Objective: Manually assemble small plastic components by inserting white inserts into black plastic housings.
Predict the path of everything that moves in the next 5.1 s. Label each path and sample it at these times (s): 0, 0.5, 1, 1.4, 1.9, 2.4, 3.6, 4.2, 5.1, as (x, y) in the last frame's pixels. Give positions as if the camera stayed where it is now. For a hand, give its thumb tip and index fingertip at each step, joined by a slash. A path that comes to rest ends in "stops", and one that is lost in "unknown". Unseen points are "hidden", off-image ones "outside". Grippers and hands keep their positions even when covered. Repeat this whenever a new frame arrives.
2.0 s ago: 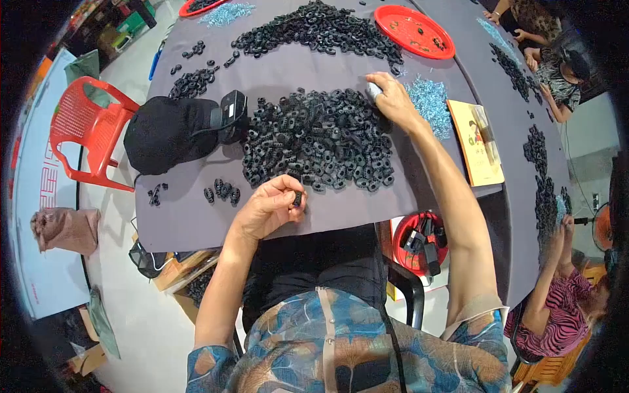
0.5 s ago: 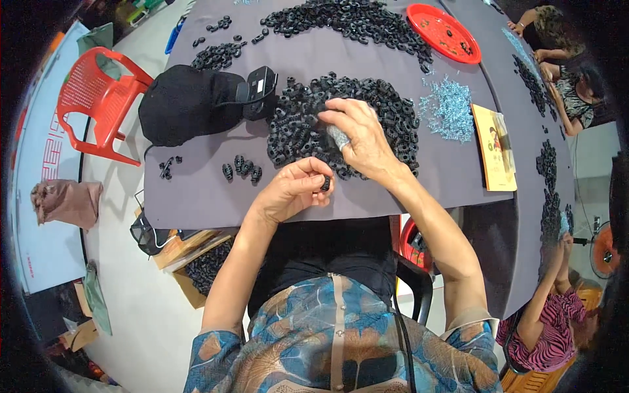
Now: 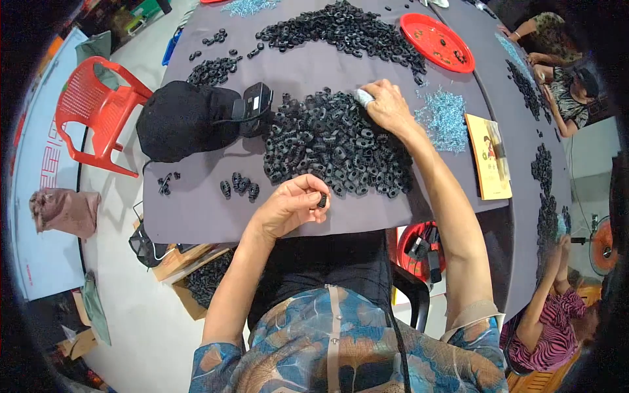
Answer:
left hand: (317, 194)/(324, 192) (316, 197)/(322, 193) (315, 202)/(323, 199) (318, 205)/(325, 202) stops
right hand: (365, 97)/(360, 91) (337, 126)/(334, 115) (378, 76)/(372, 65) (331, 49)/(328, 33) (392, 44)/(383, 35) (363, 42)/(357, 31) (379, 65)/(370, 57) (318, 49)/(317, 35) (332, 44)/(327, 34)

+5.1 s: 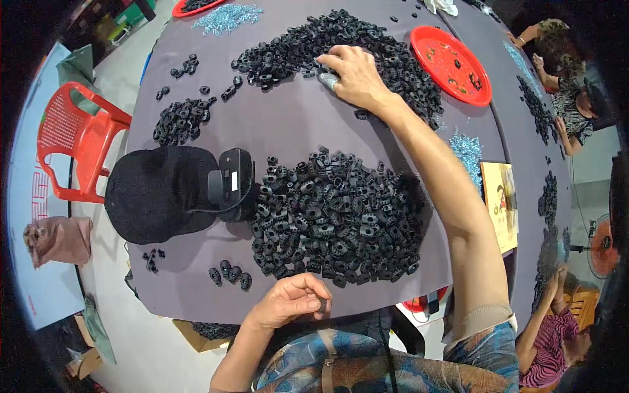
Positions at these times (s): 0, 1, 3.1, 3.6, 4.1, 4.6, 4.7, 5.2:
right hand: (328, 74)/(321, 60) (311, 63)/(315, 53) (385, 74)/(379, 64) (386, 74)/(376, 66) (368, 72)/(363, 63) (344, 54)/(332, 44) (338, 53)/(326, 44) (344, 75)/(328, 68)

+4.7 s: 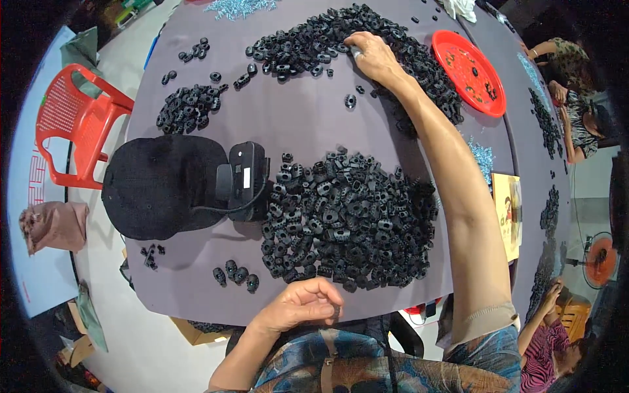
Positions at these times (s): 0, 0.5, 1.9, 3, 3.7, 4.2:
right hand: (356, 49)/(343, 39) (362, 72)/(345, 64) (377, 101)/(360, 89) (396, 100)/(385, 90) (366, 96)/(353, 85) (373, 99)/(358, 90)

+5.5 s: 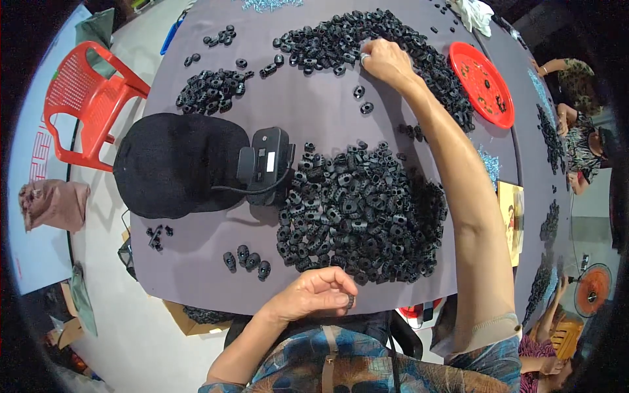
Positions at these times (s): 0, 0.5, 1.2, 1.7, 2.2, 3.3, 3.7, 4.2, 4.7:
left hand: (347, 298)/(354, 292) (345, 298)/(352, 291) (343, 291)/(349, 285) (342, 290)/(348, 283) (341, 291)/(347, 285) (339, 292)/(344, 287) (338, 293)/(345, 286) (339, 291)/(345, 285) (339, 286)/(345, 279)
right hand: (372, 58)/(367, 53) (381, 87)/(384, 81) (407, 134)/(396, 122) (434, 155)/(427, 144) (408, 86)/(399, 76) (432, 98)/(459, 97) (400, 62)/(419, 49) (435, 125)/(444, 120) (396, 168)/(396, 147)

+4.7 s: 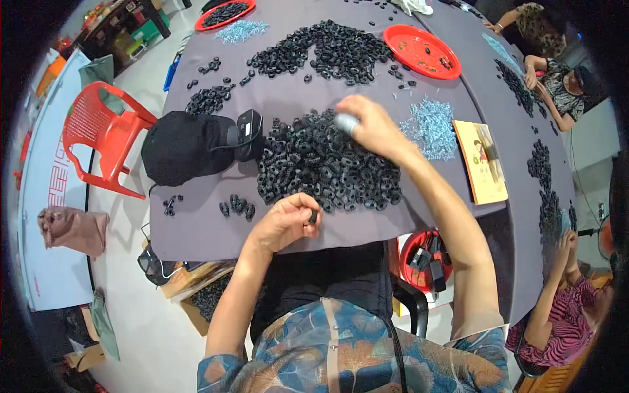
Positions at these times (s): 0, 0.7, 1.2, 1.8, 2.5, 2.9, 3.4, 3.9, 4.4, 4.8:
small black plastic housing: (313, 216) (326, 243) (348, 280) (351, 279) (324, 256) (306, 247) (287, 234) (283, 233) (287, 233) (288, 235)
left hand: (307, 211)/(313, 208) (317, 239)/(318, 232) (336, 275)/(339, 265) (345, 281)/(343, 270) (316, 255)/(319, 244) (298, 251)/(300, 237) (279, 235)/(281, 225) (276, 234)/(278, 226) (279, 235)/(281, 226) (282, 235)/(283, 228)
right hand: (340, 121)/(339, 107) (345, 261)/(339, 243) (351, 286)/(348, 272) (352, 284)/(350, 274) (366, 232)/(360, 221) (344, 210)/(332, 197) (343, 213)/(333, 204) (326, 190)/(316, 182) (337, 147)/(331, 135) (341, 138)/(331, 128)

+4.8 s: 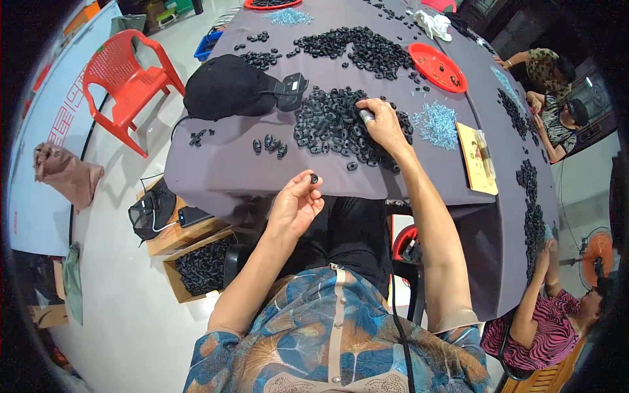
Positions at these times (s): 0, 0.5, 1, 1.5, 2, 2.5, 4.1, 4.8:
small black plastic housing: (313, 179) (314, 180) (317, 180) (317, 181) (318, 183) (319, 184) (318, 183) (267, 154)
left hand: (309, 176)/(310, 172) (308, 178)/(311, 174) (311, 178)/(313, 175) (310, 178)/(312, 175) (311, 179)/(315, 176) (311, 181)/(314, 177) (311, 179)/(315, 176) (261, 154)/(268, 150)
right hand: (369, 112)/(362, 103) (370, 94)/(363, 87) (356, 94)/(361, 91) (343, 124)/(344, 117) (360, 89)/(356, 83) (355, 94)/(356, 90) (356, 96)/(356, 94) (376, 100)/(373, 95)

